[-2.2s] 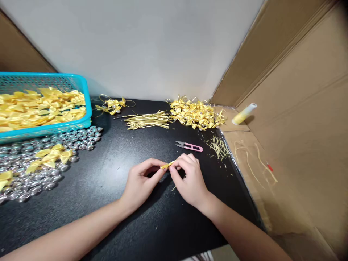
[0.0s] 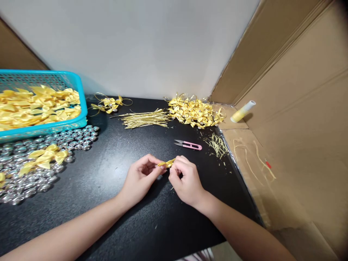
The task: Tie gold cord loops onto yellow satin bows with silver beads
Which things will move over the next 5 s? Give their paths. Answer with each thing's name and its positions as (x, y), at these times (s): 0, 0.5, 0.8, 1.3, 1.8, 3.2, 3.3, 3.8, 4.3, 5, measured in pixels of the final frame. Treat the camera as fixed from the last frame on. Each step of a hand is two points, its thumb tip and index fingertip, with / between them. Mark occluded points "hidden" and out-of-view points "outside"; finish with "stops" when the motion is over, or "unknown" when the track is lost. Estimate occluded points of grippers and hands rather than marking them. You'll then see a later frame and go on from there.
gold cord with needle: (172, 188) (170, 166) (168, 169) (169, 169) (168, 169) hidden hidden hidden hidden (174, 186)
left hand: (166, 167)/(164, 168) (166, 171)/(164, 173) (166, 168)/(162, 169) (165, 167)/(161, 169) (165, 168)/(162, 169) (162, 167)/(157, 170) (162, 167)/(157, 169) (164, 169)/(160, 172) (162, 165)/(155, 167) (165, 165)/(159, 168)
right hand: (172, 169)/(179, 180) (172, 169)/(173, 180) (172, 170)/(176, 181) (173, 171)/(178, 181) (172, 171)/(177, 181) (170, 170)/(170, 179) (169, 170)/(167, 179) (169, 172)/(166, 181) (165, 168)/(168, 173) (171, 165)/(168, 170)

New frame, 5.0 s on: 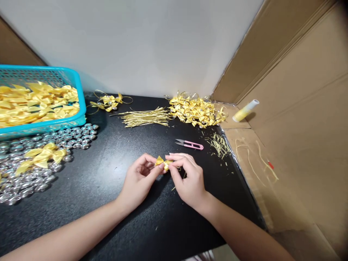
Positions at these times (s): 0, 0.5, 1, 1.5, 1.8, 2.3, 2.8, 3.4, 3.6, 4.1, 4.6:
yellow satin bow: (163, 163) (163, 165) (163, 166) (162, 167) (163, 167) (164, 167) (166, 175) (167, 177) (172, 183) (173, 178) (167, 172)
gold cord with needle: (175, 186) (175, 186) (175, 187) (178, 181) (180, 178) (182, 173) (182, 175) (179, 185) (180, 174) (196, 157) (193, 152)
left hand: (166, 165)/(159, 168) (165, 167)/(160, 169) (165, 168)/(160, 170) (163, 170)/(159, 171) (164, 171)/(160, 173) (163, 169)/(160, 171) (164, 177)/(165, 177) (165, 176)/(169, 179) (168, 182)/(174, 186) (170, 178)/(171, 181) (167, 174)/(170, 176)
right hand: (172, 165)/(169, 171) (172, 165)/(170, 171) (173, 166)/(169, 172) (169, 169)/(166, 172) (169, 168)/(165, 173) (168, 173)/(167, 165) (162, 177)/(170, 175) (166, 172)/(169, 172) (179, 155)/(180, 157) (237, 124)/(237, 129) (228, 127)/(233, 129)

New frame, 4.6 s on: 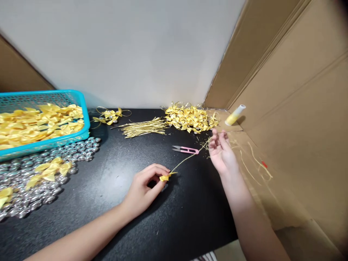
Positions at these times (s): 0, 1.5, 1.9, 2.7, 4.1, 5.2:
yellow satin bow: (166, 177) (157, 170) hidden hidden (116, 202) (167, 155)
gold cord with needle: (189, 157) (167, 166) (173, 165) (172, 169) (115, 158) (177, 164)
silver bead: hidden (156, 161) (166, 162) (171, 168) (126, 202) hidden
left hand: (165, 179)/(168, 181) (155, 162)/(157, 158) (165, 160)/(168, 163) (171, 170)/(172, 169) (99, 119)/(105, 129) (165, 159)/(162, 150)
right hand: (218, 131)/(222, 132) (170, 166)/(170, 162) (174, 170)/(181, 166) (173, 171)/(180, 167) (169, 168)/(163, 165) (190, 151)/(188, 155)

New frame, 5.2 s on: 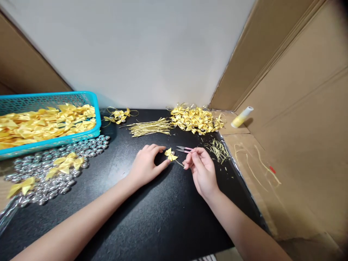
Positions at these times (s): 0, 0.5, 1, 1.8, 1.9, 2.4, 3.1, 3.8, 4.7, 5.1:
yellow satin bow: (171, 154) (168, 156) (165, 172) (158, 160) (159, 160) (155, 153) (157, 157) (161, 160) (157, 157) (154, 155)
gold cord with needle: (180, 164) (183, 162) (181, 168) (174, 167) (173, 165) (173, 163) (166, 169) (168, 174) (169, 175) (169, 171)
silver bead: hidden hidden hidden (162, 161) (162, 164) (158, 155) (161, 161) (163, 165) (160, 161) (157, 158)
left hand: (169, 159)/(166, 150) (165, 158)/(165, 155) (165, 170)/(165, 174) (161, 161)/(161, 158) (161, 161)/(162, 158) (158, 157)/(157, 150) (161, 163)/(160, 154) (163, 167)/(167, 158) (160, 163)/(162, 155) (157, 160)/(158, 152)
right hand: (193, 152)/(192, 155) (208, 146)/(208, 149) (208, 143)/(208, 146) (180, 165)/(181, 169) (182, 164)/(182, 167) (214, 169)/(217, 177) (171, 174)/(168, 164) (172, 173)/(173, 182) (174, 193)/(184, 200) (181, 190)/(194, 193)

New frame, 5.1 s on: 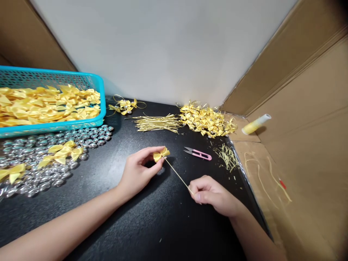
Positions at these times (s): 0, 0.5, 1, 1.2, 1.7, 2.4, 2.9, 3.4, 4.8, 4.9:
yellow satin bow: (161, 154) (165, 158) (165, 159) (164, 160) (164, 158) (162, 153) (167, 154) (171, 163) (174, 174) (174, 174)
gold cord with needle: (178, 175) (180, 180) (177, 183) (176, 183) (177, 185) (199, 162) (195, 175) (186, 179) (176, 181) (177, 181)
left hand: (164, 160)/(166, 152) (170, 167)/(170, 158) (169, 165)/(169, 156) (169, 166)/(169, 157) (167, 163)/(169, 158) (165, 158)/(165, 152) (167, 160)/(170, 156) (172, 168)/(175, 160) (174, 178)/(182, 165) (174, 179)/(182, 165)
right hand: (191, 199)/(204, 204) (193, 205)/(207, 210) (187, 213)/(202, 216) (185, 212)/(199, 216) (187, 216)/(200, 223) (232, 170)/(233, 169) (244, 193)/(244, 188) (199, 172)/(194, 174) (183, 178)/(192, 188) (183, 178)/(191, 188)

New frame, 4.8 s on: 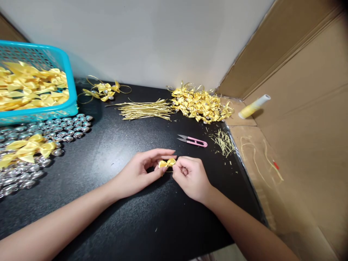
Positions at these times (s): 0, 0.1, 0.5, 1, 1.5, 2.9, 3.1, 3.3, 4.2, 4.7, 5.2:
gold cord with needle: (170, 172) (170, 172) (170, 172) (168, 173) (171, 171) (185, 170) (185, 170) (184, 171) (184, 172) (183, 172) (181, 172)
left hand: (167, 169)/(175, 154) (167, 169)/(175, 154) (167, 168)/(175, 154) (168, 170)/(175, 154) (168, 165)/(166, 161) (168, 164)/(167, 167) stops
right hand: (176, 168)/(186, 177) (176, 168)/(185, 177) (176, 168)/(185, 177) (175, 169)/(182, 178) (178, 162)/(178, 170) (177, 167)/(178, 177) (177, 168)/(179, 178) (176, 168)/(179, 178) (176, 168)/(179, 179) (176, 168)/(179, 180) (176, 167)/(176, 178)

